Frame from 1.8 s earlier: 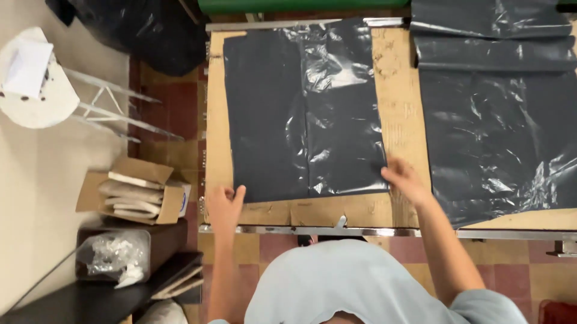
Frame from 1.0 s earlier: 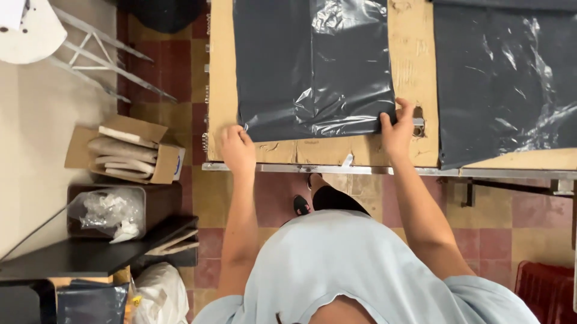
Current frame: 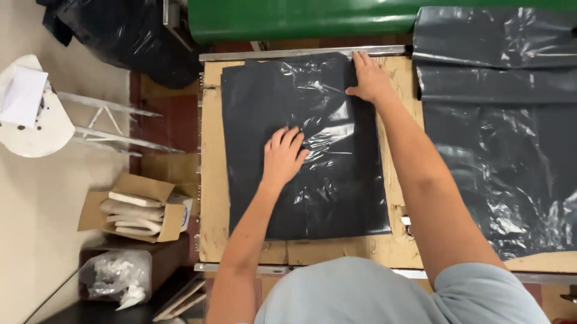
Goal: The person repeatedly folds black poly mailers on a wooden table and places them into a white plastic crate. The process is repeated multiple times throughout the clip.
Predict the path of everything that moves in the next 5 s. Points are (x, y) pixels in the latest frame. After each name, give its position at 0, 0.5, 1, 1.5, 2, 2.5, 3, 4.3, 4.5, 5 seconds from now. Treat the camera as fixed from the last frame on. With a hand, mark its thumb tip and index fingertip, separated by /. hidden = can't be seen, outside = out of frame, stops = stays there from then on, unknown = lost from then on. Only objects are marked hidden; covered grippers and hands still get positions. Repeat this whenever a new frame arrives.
black poly mailer: (304, 147) (302, 176) (305, 190) (303, 188) (308, 186) (336, 197) (285, 213) (280, 217) stops
black poly mailer: (500, 131) (500, 131) (500, 131) (500, 131) (500, 131) (500, 131) (483, 178) (509, 216) outside (468, 205)
left hand: (306, 150)/(302, 136) (244, 141)/(269, 139) (242, 163)/(229, 152) (272, 190)/(251, 169) (262, 250)/(257, 247) (283, 187)/(275, 184) (306, 214)/(296, 193) (463, 301)/(496, 297) outside (462, 179)/(445, 162)
right hand: (347, 91)/(355, 51) (350, 157)/(354, 158) (337, 218)/(348, 190) (353, 174)/(373, 152) (309, 261)/(316, 224) (357, 236)/(349, 230) (502, 233)/(515, 227) outside outside outside

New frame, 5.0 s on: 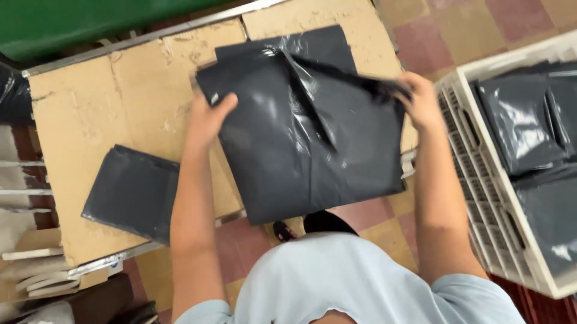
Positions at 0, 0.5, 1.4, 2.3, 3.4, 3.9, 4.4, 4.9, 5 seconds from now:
black poly mailer: (307, 131) (293, 131) (286, 91) (285, 97) (295, 130) (298, 131) (301, 144) (323, 133) (327, 133)
left hand: (236, 94)/(227, 87) (229, 91)/(226, 96) (295, 107)/(294, 94) (288, 76)/(291, 72) (240, 165)/(247, 145) (256, 182)/(250, 176) (313, 188)/(305, 189) (291, 116)/(278, 120) (293, 115)/(277, 106)
right hand: (388, 92)/(393, 86) (343, 81)/(359, 61) (304, 83)/(298, 80) (326, 40)/(331, 33) (354, 134)/(348, 112) (365, 151)/(361, 147) (304, 189)/(301, 180) (347, 142)/(341, 144) (348, 144)/(343, 149)

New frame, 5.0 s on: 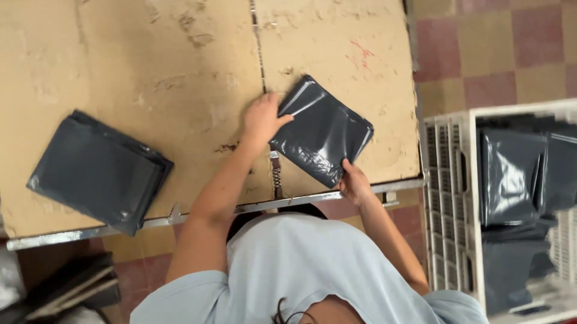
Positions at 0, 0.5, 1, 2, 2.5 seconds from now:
black poly mailer: (99, 172) (99, 172) (154, 194) (305, 257) (573, 304)
black poly mailer: (322, 131) (281, 163) (102, 174) (318, 262) outside
left hand: (293, 119)/(277, 104) (232, 192)/(215, 184) (57, 155)/(39, 156) (274, 225)/(280, 220) outside
right hand: (342, 159)/(336, 161) (285, 165)/(293, 143) (139, 189)/(149, 182) (360, 310)/(339, 271) outside

